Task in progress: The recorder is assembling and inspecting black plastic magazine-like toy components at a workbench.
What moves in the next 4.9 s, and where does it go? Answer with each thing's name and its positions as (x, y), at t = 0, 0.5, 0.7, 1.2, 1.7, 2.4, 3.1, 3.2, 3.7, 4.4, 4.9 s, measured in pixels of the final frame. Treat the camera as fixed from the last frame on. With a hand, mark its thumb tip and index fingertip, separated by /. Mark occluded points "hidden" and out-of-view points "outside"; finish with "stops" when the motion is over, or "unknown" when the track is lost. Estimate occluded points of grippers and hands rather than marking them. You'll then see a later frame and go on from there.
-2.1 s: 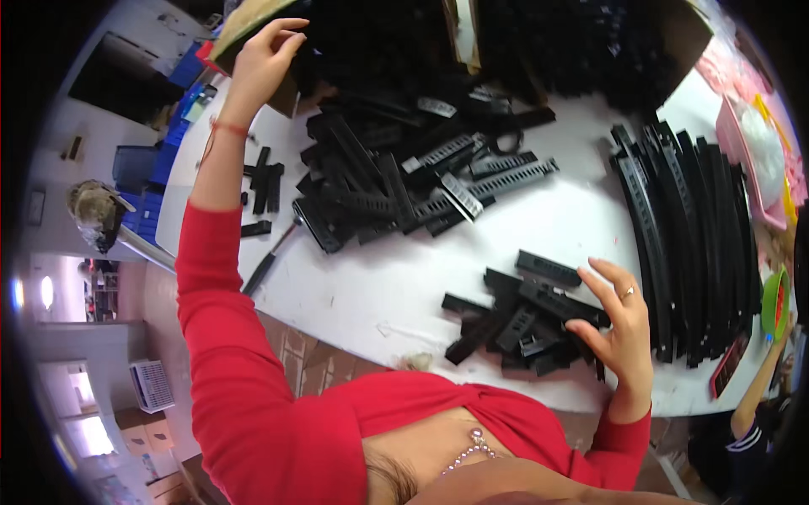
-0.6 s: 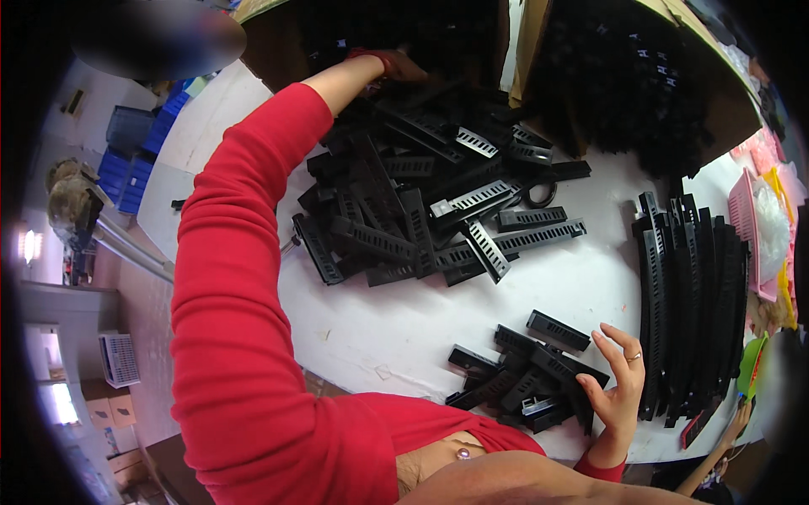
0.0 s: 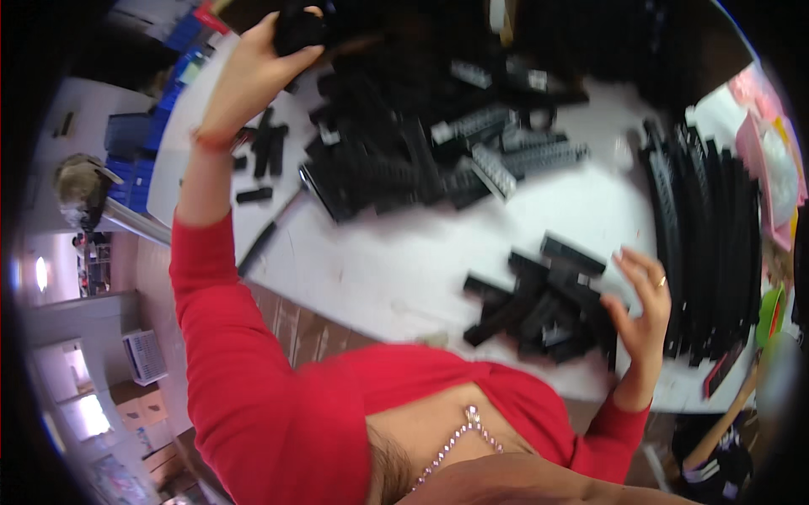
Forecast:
handful of black plastic parts: (298, 30) (428, 250) hidden hidden hidden hidden hidden hidden hidden hidden hidden
short black slotted plastic part: hidden hidden (460, 244) (482, 221) (403, 148) (387, 153) hidden hidden hidden hidden hidden
short black slotted plastic part: hidden hidden (430, 276) (430, 276) (430, 276) (430, 276) (430, 276) (430, 276) (432, 241) hidden hidden
short black slotted plastic part: (489, 290) (489, 290) (489, 290) (489, 290) (489, 290) (489, 290) (489, 290) (489, 290) (489, 290) (489, 290) (489, 271)
left hand: (309, 52)/(312, 28) (414, 260)/(425, 226) (425, 270)/(427, 225) (479, 229)/(489, 198) (371, 153)/(381, 126) (357, 153)/(387, 109) (371, 155)/(387, 137) (408, 221)/(414, 199) (419, 249)/(446, 214) (356, 46)/(356, 23) (466, 258)/(485, 245)
right hand: (602, 297)/(615, 258) outside/(471, 493) outside (435, 473)/(450, 469) (522, 367)/(508, 363) (504, 359)/(492, 357) (493, 362)/(480, 357) stops

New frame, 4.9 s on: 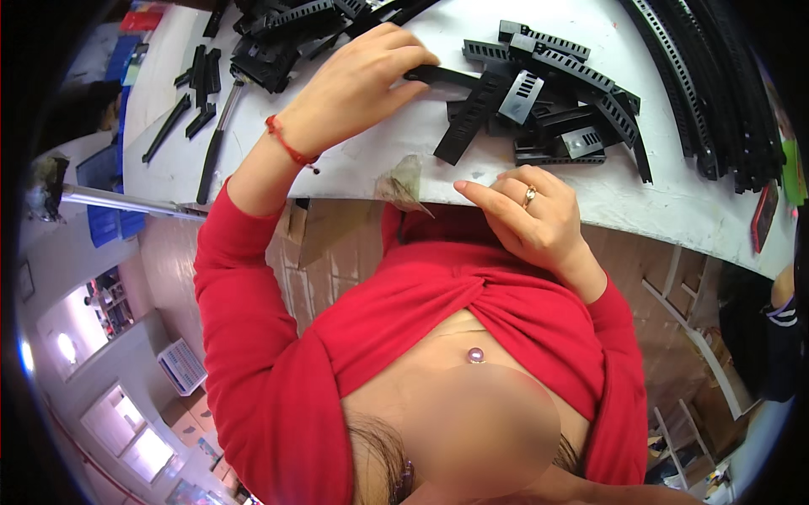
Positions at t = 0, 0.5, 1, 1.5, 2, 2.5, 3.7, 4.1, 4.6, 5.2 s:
short black slotted plastic part: (356, 64) (356, 64) (356, 64) (365, 62) (548, 72) (548, 72) (548, 72) (548, 72) (548, 72) hidden
short black slotted plastic part: (444, 77) (484, 69) hidden hidden hidden hidden hidden hidden hidden hidden
short black slotted plastic part: hidden hidden hidden hidden hidden hidden (212, 16) (222, 7) outside (410, 61)
left hand: (417, 81)/(432, 57) (480, 87)/(493, 48) (341, 94)/(325, 79) (334, 104)/(332, 88) (417, 106)/(447, 71) (317, 87)/(310, 73) outside outside (195, 1)/outside (455, 54)/(504, 14)
right hand: (495, 198)/(462, 182) (512, 188)/(489, 177) (506, 161)/(490, 141) (509, 164)/(493, 148) (498, 154)/(504, 105) (512, 157)/(502, 130) (502, 167)/(534, 107) (509, 170)/(550, 109) (501, 155)/(541, 87) (504, 154)/(568, 91)

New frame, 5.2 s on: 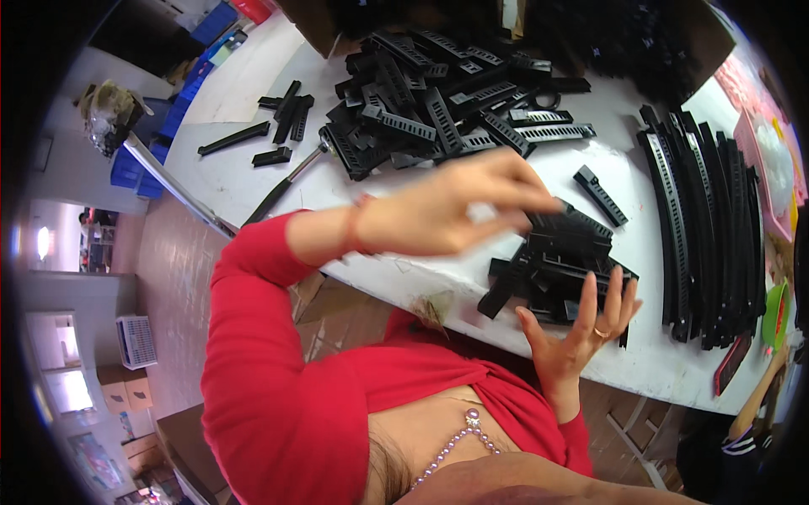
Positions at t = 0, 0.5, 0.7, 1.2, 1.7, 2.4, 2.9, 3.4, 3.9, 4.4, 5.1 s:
handful of black plastic parts: hidden hidden hidden (383, 24) (346, 19) hidden hidden hidden hidden hidden hidden
short black slotted plastic part: hidden hidden hidden hidden hidden (428, 258) (453, 263) (378, 179) (387, 118) hidden hidden
left hand: (514, 227)/(562, 209) outside (377, 37)/(387, 7) (371, 31)/(389, 6) outside (354, 222)/(380, 180) (447, 274)/(472, 248) (333, 197)/(327, 147) (364, 50)/(363, 32) (398, 224)/(406, 205) (394, 236)/(407, 212)
right hand: (518, 306)/(584, 273) (513, 310)/(563, 272) (515, 316)/(562, 277) (516, 311)/(566, 276) (517, 306)/(572, 262) (523, 292)/(574, 250) stops

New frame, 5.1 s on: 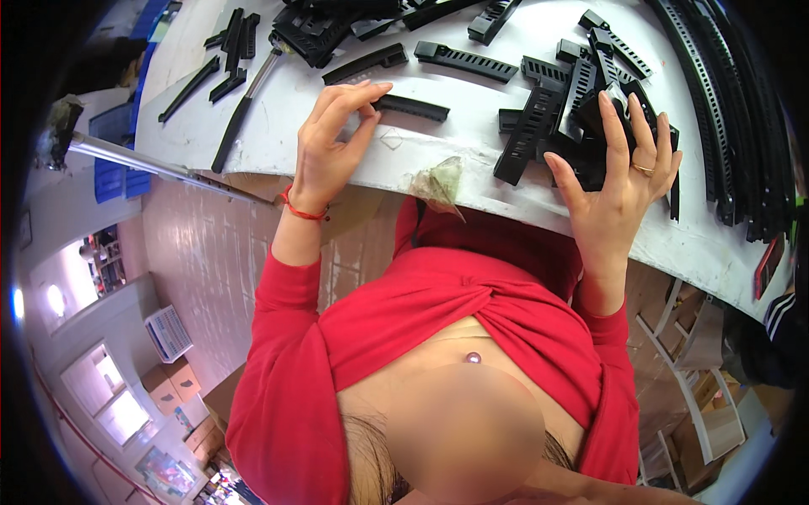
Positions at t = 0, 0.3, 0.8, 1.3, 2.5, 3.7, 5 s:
short black slotted plastic part: (465, 61) (465, 61) (465, 61) (465, 61) (486, 28) hidden hidden
short black slotted plastic part: (407, 106) (401, 100) (591, 132) hidden hidden hidden hidden
long black slotted plastic strip: outside outside outside outside outside outside (439, 23)
left hand: (377, 117)/(384, 82) (376, 115)/(375, 76) (536, 150)/(568, 120) (425, 64)/(437, 36) (465, 45)/(461, 30) outside outside

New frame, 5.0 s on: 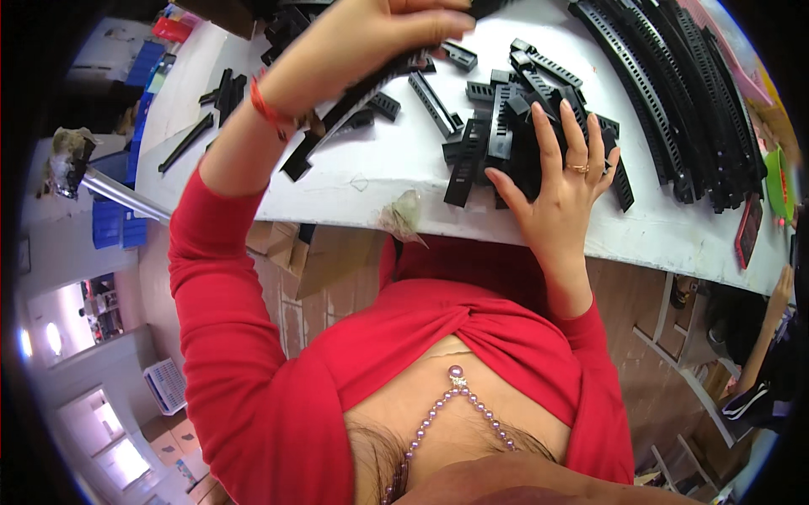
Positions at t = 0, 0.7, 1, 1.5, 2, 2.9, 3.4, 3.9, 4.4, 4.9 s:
long black slotted plastic strip: (379, 80) (394, 125) (414, 113) (388, 82) (437, 44) (673, 32) (689, 40) (703, 73) hidden hidden
left hand: (459, 21)/(470, 18) (404, 135)/(423, 100) (409, 120)/(434, 91) (284, 139)/(281, 134) (253, 106)/(250, 73) (292, 145)/(281, 118) (293, 144)/(283, 117) (295, 143)/(286, 116) (315, 129)/(316, 106) (346, 153)/(338, 128)
right hand: (488, 170)/(532, 111) (492, 127)/(490, 69) (462, 131)/(448, 79) (509, 119)/(497, 75) (557, 104)/(547, 58) (708, 98)/(712, 70) (714, 97)/(708, 74) (712, 99)/(724, 88) (549, 166)/(535, 133) (412, 220)/(398, 170)

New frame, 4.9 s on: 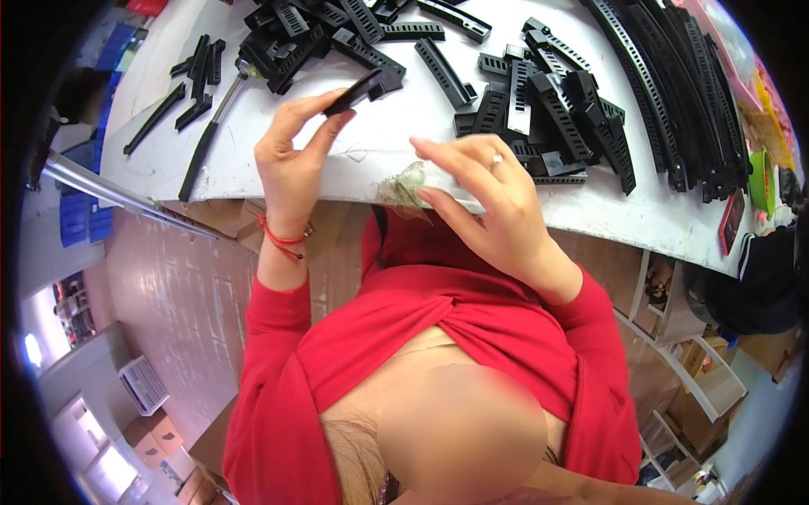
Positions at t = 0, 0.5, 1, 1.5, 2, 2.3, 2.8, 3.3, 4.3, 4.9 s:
short black slotted plastic part: (355, 92) (374, 98) (406, 117) (561, 118) (561, 126) (561, 126) hidden hidden hidden hidden
short black slotted plastic part: (445, 73) (445, 73) (445, 73) (455, 78) (430, 25) (398, 47) (430, 48) outside hidden hidden
short black slotted plastic part: (360, 18) (360, 18) (360, 18) (360, 18) (360, 18) (360, 18) (360, 18) (360, 18) (365, 28) (389, 32)
left hand: (346, 119)/(341, 91) (371, 132)/(384, 97) (359, 134)/(358, 88) (422, 65)/(465, 46) (410, 22)/(435, 18) (353, 56)/(401, 27) (292, 47)/(361, 4) outside (337, 51)/(355, 33) (337, 39)/(349, 19)
right hand: (424, 193)/(419, 137) (388, 121)/(379, 84) (451, 120)/(438, 96) (576, 145)/(567, 97) (571, 150)/(581, 111) (449, 130)/(462, 82) (446, 75)/(450, 35) (490, 43)/(494, 5) (465, 62)/(460, 41) (421, 68)/(419, 39)

